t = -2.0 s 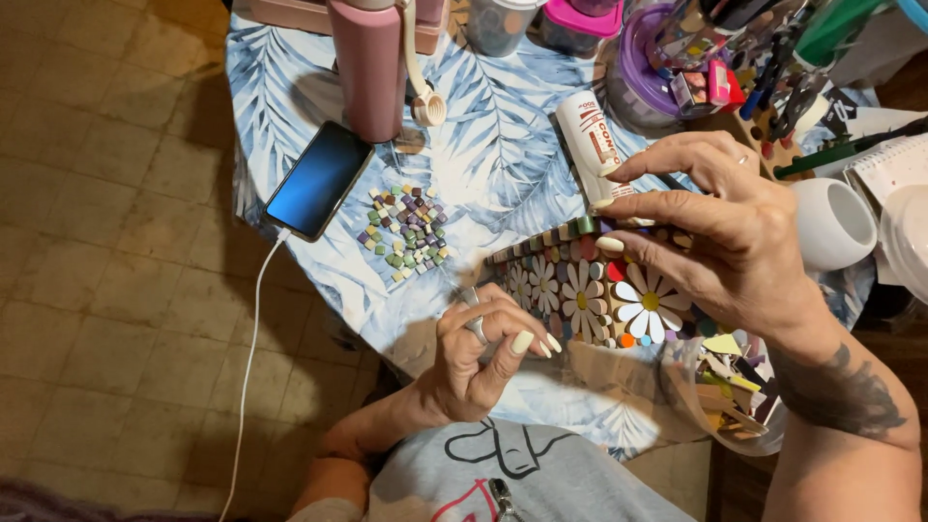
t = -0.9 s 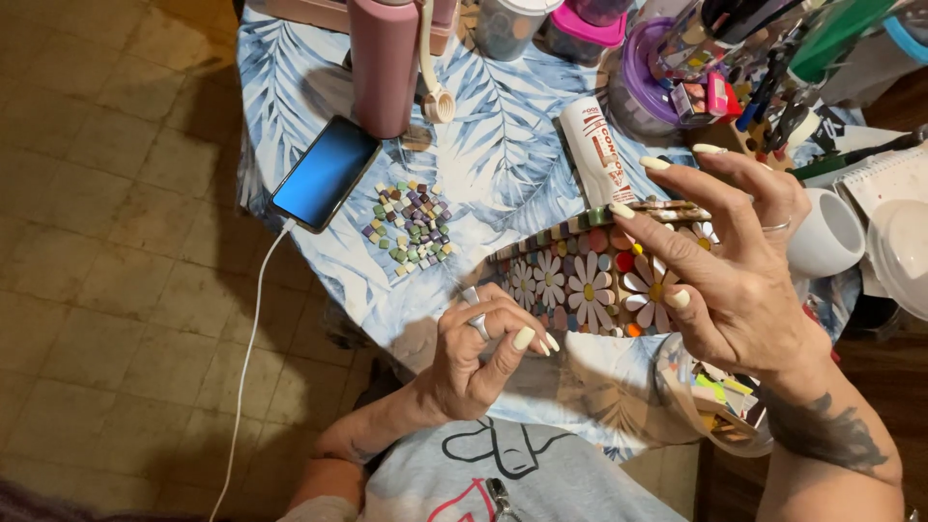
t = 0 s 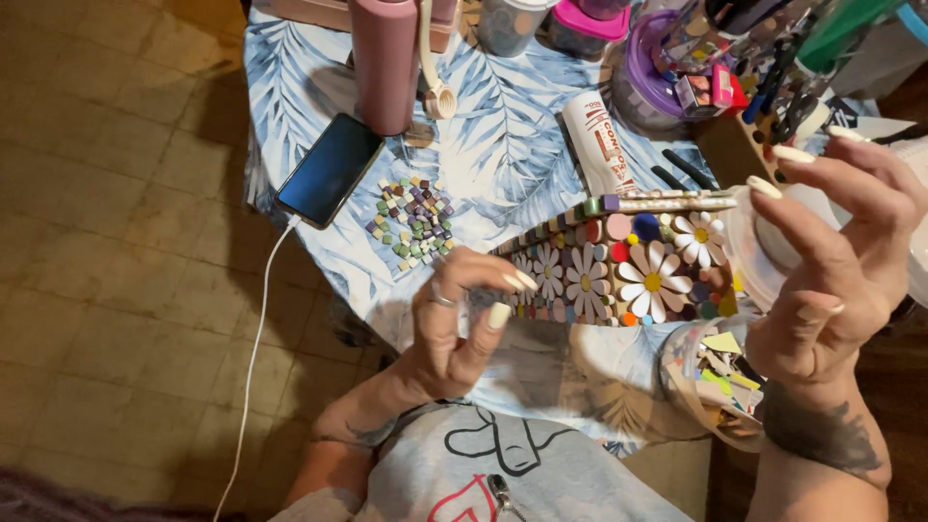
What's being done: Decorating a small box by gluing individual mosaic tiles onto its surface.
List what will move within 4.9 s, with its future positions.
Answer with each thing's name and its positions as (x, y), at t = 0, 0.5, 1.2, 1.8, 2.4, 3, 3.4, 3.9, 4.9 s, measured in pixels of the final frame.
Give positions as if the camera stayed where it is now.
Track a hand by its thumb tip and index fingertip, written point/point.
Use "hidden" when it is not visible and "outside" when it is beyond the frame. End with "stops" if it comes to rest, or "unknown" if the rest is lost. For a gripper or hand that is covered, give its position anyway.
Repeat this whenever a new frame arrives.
pale lilac mosaic tile: hidden hidden hidden hidden (582, 387) (683, 361) (644, 195) (628, 200) (624, 199)
left hand: (497, 309)/(510, 290) (384, 243)/(380, 219) (420, 217)/(417, 213) (453, 233)/(446, 231) (586, 396)/(579, 381) (643, 405)/(673, 371) (585, 244)/(578, 177) (588, 245)/(595, 181) (587, 252)/(592, 186)
right hand: (822, 310)/(755, 192) (721, 466)/(693, 409) (613, 380)/(581, 387) (625, 401)/(600, 402) (603, 399)/(611, 396) (709, 385)/(701, 351) (662, 207)/(664, 174) (644, 208)/(643, 175) (633, 210)/(630, 181)

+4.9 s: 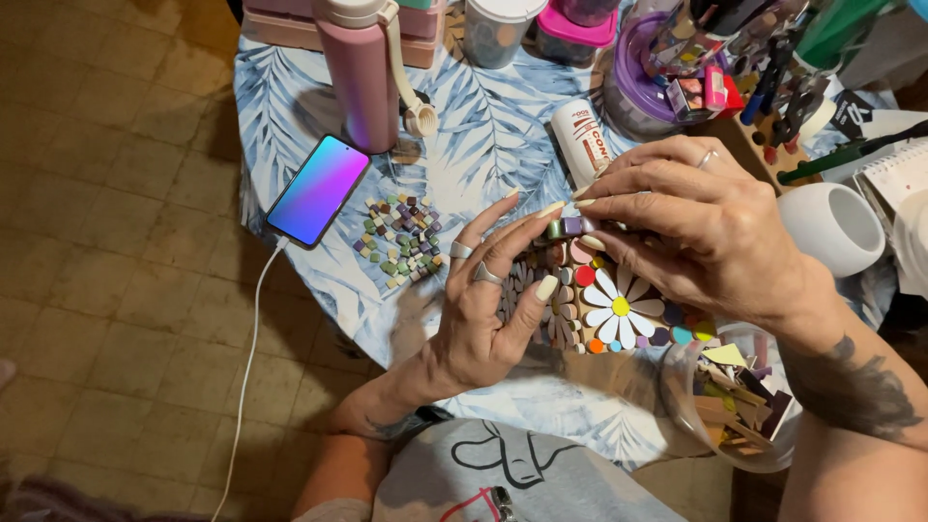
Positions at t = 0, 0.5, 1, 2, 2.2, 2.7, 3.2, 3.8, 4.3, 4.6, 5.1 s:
left hand: (542, 284)/(545, 216) (544, 287)/(545, 218) (544, 291)/(544, 220) (546, 289)/(541, 221) (547, 288)/(542, 222) (550, 289)/(542, 220) (429, 285)/(428, 242) (381, 268)/(377, 246) (395, 278)/(393, 265) (400, 271)/(397, 267) (439, 323)/(439, 319)
right hand: (590, 240)/(584, 210) (592, 238)/(584, 211) (593, 241)/(585, 212) (634, 301)/(567, 228) (634, 305)/(565, 229) (635, 304)/(572, 229) (750, 368)/(743, 356) (602, 386)/(587, 406) (556, 384)/(558, 379) (548, 387)/(542, 379) (551, 420)/(544, 415)

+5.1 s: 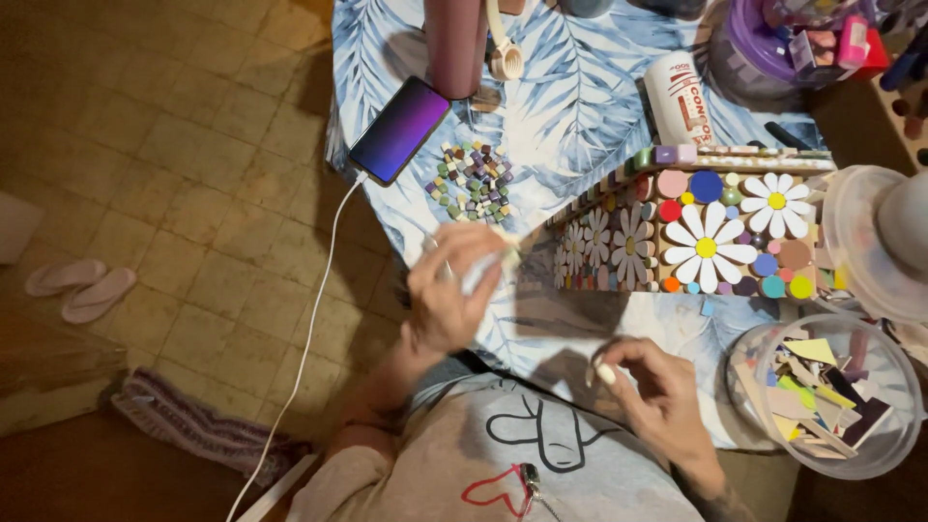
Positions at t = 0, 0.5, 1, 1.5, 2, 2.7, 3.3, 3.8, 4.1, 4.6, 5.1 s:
light green mosaic tile: (512, 255) (681, 335) (645, 361) hidden hidden (491, 239) stops
green mosaic tile: hidden hidden hidden hidden hidden hidden (623, 370) (632, 371) (650, 408) (754, 179) (712, 156)
left hand: (505, 257)/(506, 252) (669, 339)/(695, 315) (655, 373)/(648, 347) (454, 267)/(458, 250) (456, 225)/(452, 215) (559, 376)/(569, 359) (606, 366)/(635, 369) (614, 365)/(635, 366) (625, 405)/(662, 398) (588, 368)/(604, 372) (549, 269)/(561, 292)
right hand: (605, 372)/(598, 367) (705, 389)/(730, 354) (686, 389)/(689, 354) (555, 324)/(554, 322) (523, 317)/(516, 304) (575, 365)/(584, 362) (644, 378)/(659, 364) (648, 380)/(659, 373) (667, 412)/(680, 399) (761, 192)/(777, 151) (724, 172)/(732, 127)

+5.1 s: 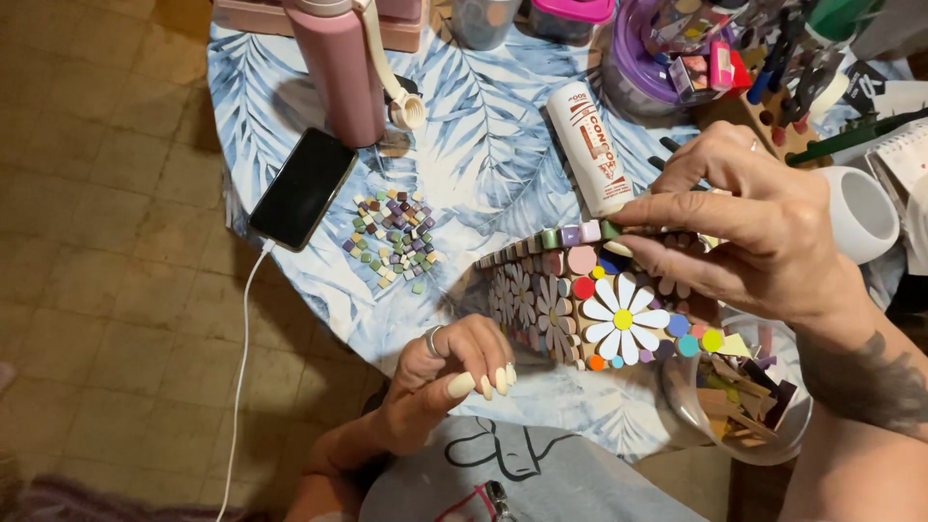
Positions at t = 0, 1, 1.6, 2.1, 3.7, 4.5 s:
left hand: (465, 376)/(482, 395) (464, 373)/(480, 389) (450, 386)/(466, 398) (440, 385)/(456, 398) (442, 386)/(457, 397) (330, 316)/(325, 295)
right hand: (622, 242)/(622, 201) (621, 243)/(617, 208) (619, 241)/(613, 210) (618, 242)/(612, 212) (642, 260)/(631, 196) (767, 422)/(741, 425)

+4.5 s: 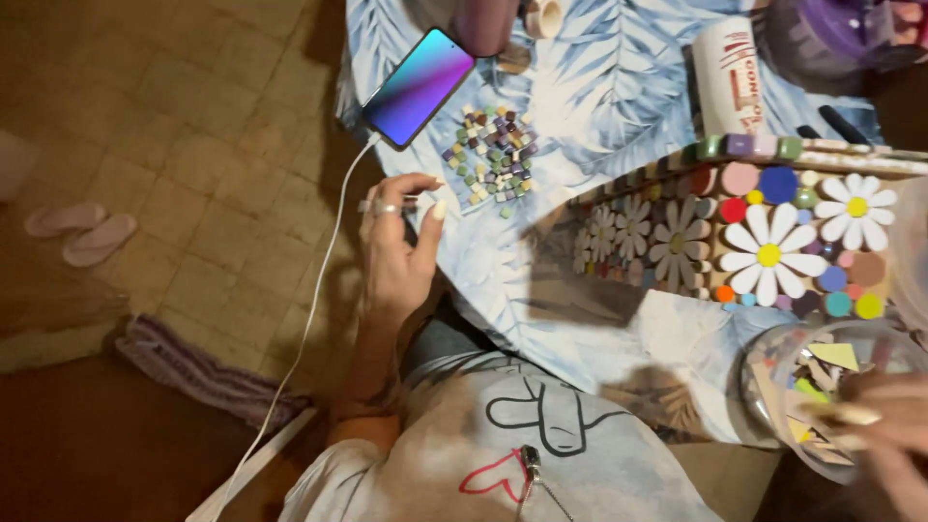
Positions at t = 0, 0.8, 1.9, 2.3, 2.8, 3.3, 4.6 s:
left hand: (435, 205)/(434, 184) (446, 168)/(445, 150) (462, 169)/(458, 165) (483, 192)/(474, 187) (580, 320)/(579, 312) (632, 338)/(625, 340) (632, 371)/(629, 365)
right hand: (872, 436)/(836, 432) (646, 366)/(635, 386) (633, 359)/(622, 385) (626, 354)/(614, 368) (655, 351)/(641, 365) (680, 354)/(663, 332) (649, 396)/(660, 383)

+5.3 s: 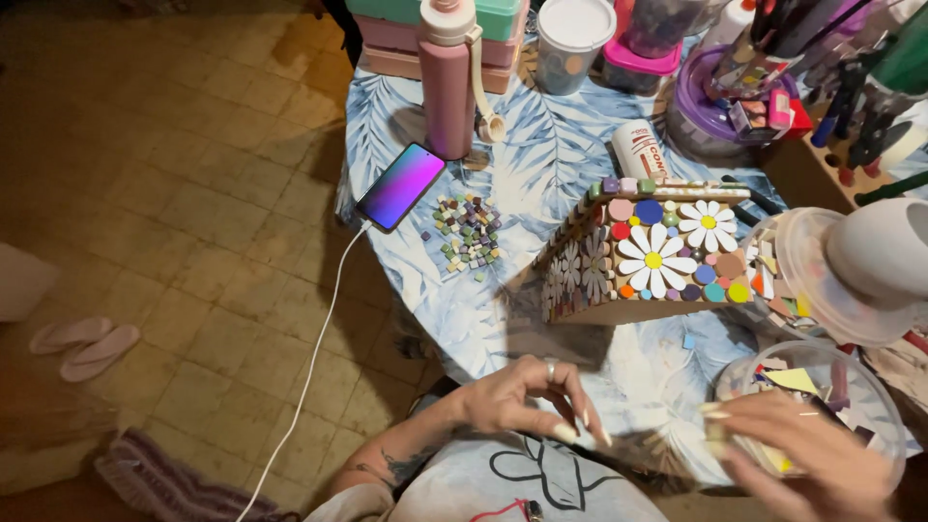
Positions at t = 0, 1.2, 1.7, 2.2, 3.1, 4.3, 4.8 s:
olive-beige mosaic tile: (715, 431) (671, 193) (665, 193) (666, 193) (667, 191) (680, 183) (680, 183)
left hand: (567, 431)/(578, 420) (506, 316)/(509, 333) (510, 316)/(514, 333) (508, 316)/(514, 335) (512, 327)/(518, 344) (452, 290)/(455, 291) (440, 252)/(442, 239)
right hand: (722, 461)/(713, 422) (663, 184)/(666, 165) stops

